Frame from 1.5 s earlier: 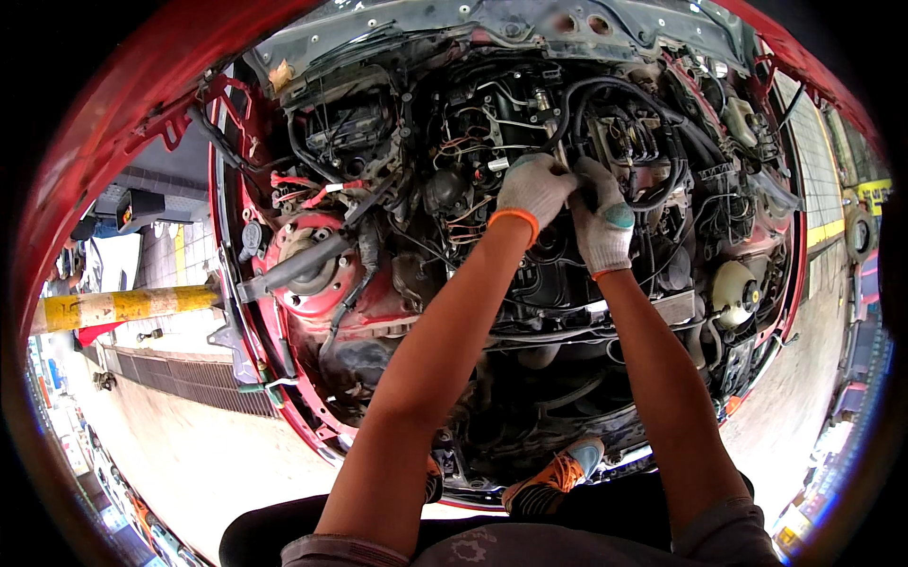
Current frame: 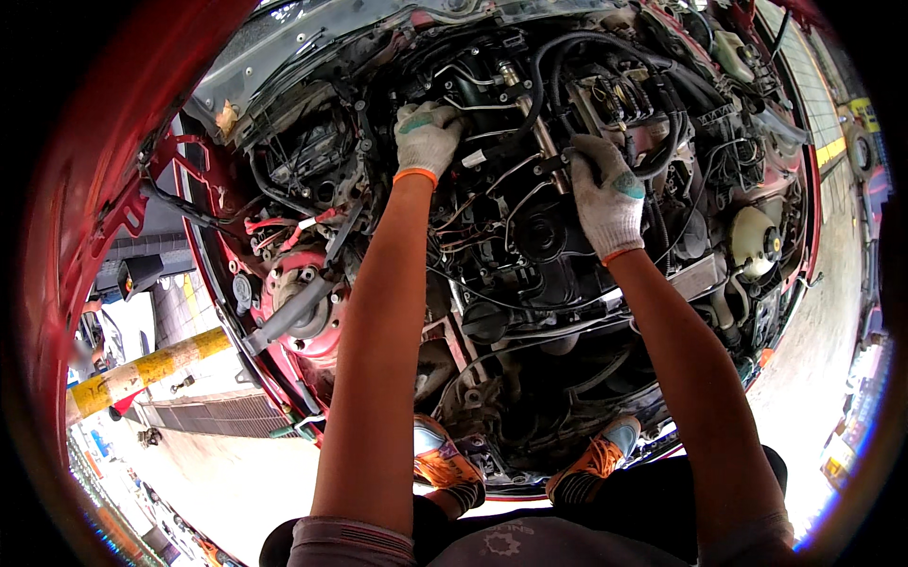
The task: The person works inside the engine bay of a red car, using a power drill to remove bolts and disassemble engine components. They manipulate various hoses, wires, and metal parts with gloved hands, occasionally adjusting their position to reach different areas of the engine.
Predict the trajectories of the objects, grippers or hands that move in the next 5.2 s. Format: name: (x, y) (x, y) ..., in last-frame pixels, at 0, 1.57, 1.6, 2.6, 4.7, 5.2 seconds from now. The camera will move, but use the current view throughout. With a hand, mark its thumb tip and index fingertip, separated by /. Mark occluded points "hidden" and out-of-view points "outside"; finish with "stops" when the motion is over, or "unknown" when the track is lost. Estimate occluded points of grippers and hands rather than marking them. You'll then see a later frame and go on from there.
right hand: (577, 158)/(577, 142) (571, 161)/(571, 143) (572, 160)/(571, 143) (572, 159)/(573, 143) (544, 185)/(551, 170) (545, 189)/(555, 173)

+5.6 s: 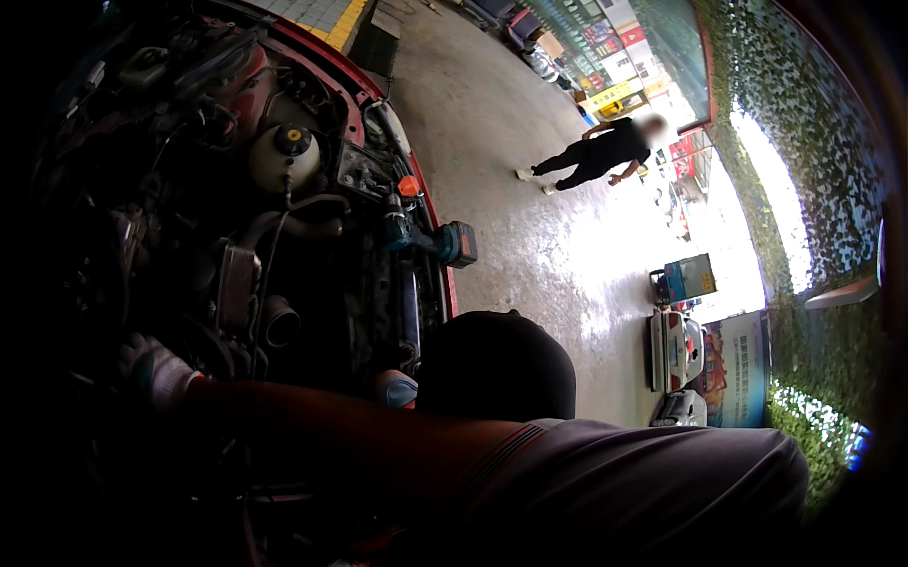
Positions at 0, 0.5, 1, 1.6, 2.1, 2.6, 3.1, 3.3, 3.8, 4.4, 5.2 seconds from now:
right hand: (120, 393)/(123, 376) (135, 376)/(127, 357) (132, 366)/(119, 350) (130, 364)/(119, 346) (133, 361)/(119, 346) (131, 360)/(119, 345) (129, 366)/(116, 352) (132, 366)/(122, 348) (131, 378)/(137, 372) (128, 393)/(116, 370) (125, 394)/(115, 373)

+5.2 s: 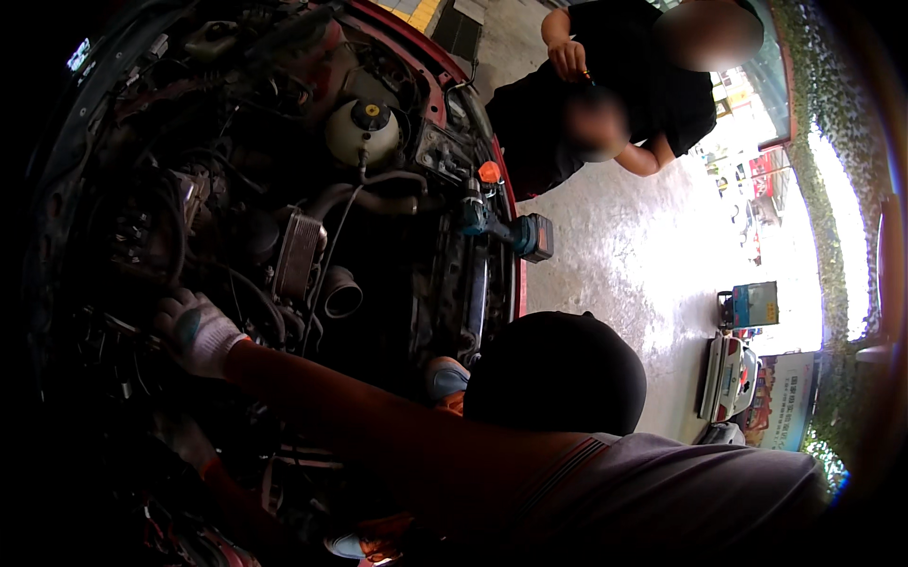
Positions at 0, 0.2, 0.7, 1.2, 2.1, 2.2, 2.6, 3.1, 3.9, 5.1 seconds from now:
white cigarette: hidden hidden hidden hidden hidden (548, 149) (540, 124) (540, 255) (502, 525) (502, 525)
left hand: (175, 405)/(156, 400) (174, 404)/(158, 397) (175, 404)/(156, 397) (179, 404)/(162, 395) (184, 400)/(165, 392) (188, 394)/(170, 385) (189, 404)/(175, 394) (185, 397)/(169, 391) (185, 378)/(171, 374) (156, 394)/(152, 387)
right hand: (172, 344)/(165, 324) (172, 344)/(167, 327) (169, 343)/(164, 323) (172, 341)/(166, 319) (294, 365)/(257, 358) (375, 342)/(357, 330) (529, 169)/(510, 158) (413, 340)/(398, 340) (271, 466)/(225, 465) (172, 290)/(179, 274)

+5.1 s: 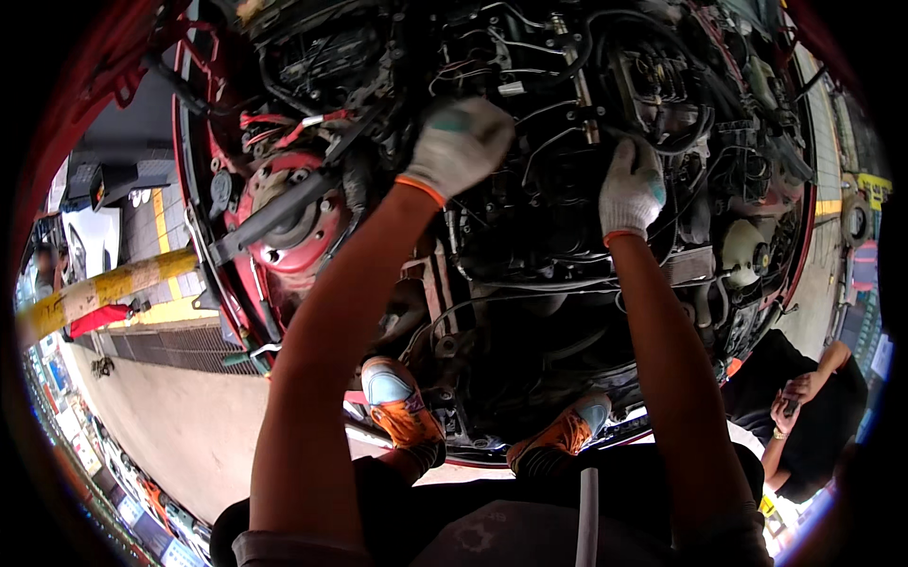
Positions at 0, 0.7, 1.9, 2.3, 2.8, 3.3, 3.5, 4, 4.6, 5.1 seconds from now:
left hand: (504, 128)/(504, 119) (496, 56)/(485, 40) (481, 175)/(467, 153) (497, 184)/(452, 146) (474, 188)/(479, 168) (458, 213)/(463, 201) (451, 180)/(448, 170) (449, 65)/(428, 65) (506, 123)/(501, 106) (588, 103)/(568, 76)
right hand: (627, 139)/(628, 136) (632, 147)/(633, 144) (621, 138)/(618, 137) (626, 140)/(622, 140) (622, 134)/(625, 132) (648, 259)/(650, 222) (667, 212)/(668, 183) (641, 184)/(645, 159) (676, 183)/(680, 184) (672, 188)/(678, 187)

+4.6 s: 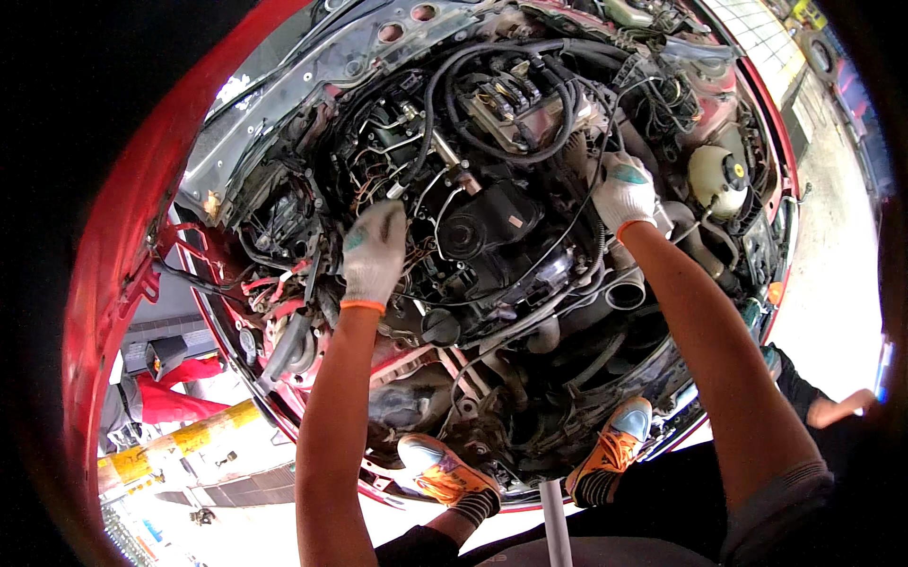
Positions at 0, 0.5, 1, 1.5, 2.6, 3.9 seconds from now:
left hand: (406, 216)/(400, 204) (466, 158)/(444, 144) (471, 59)/(464, 45) (462, 35)/(461, 40) (440, 145)/(464, 123) (444, 132)/(455, 128)
right hand: (597, 166)/(606, 163) (594, 174)/(603, 168) (590, 179)/(598, 170) (587, 184)/(597, 179) (588, 177)/(595, 176) (585, 177)/(597, 173)

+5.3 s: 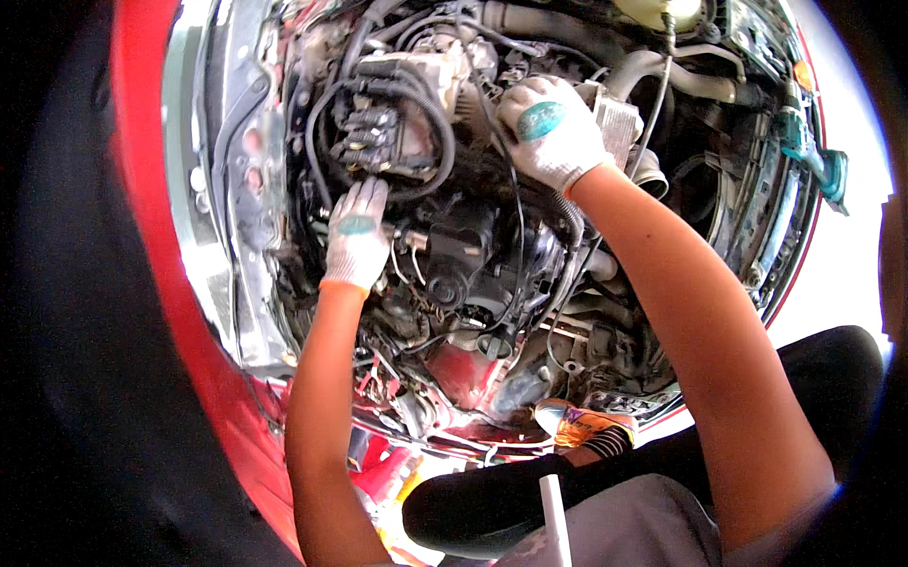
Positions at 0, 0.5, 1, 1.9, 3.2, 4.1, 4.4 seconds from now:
long black rubber hose: (319, 106) (319, 106) (319, 106) (317, 131) (296, 131) (317, 130) (317, 130)
left hand: (374, 218)/(380, 183) (302, 175)/(298, 166) (329, 144)/(320, 139) (330, 158)/(330, 162) (312, 162)/(333, 171) (353, 248)/(330, 222) (320, 209)/(310, 187)
right hand: (503, 128)/(504, 113) (508, 127)/(510, 108) (515, 122)/(521, 103) (517, 113)/(526, 99) (518, 109)/(526, 93) stops

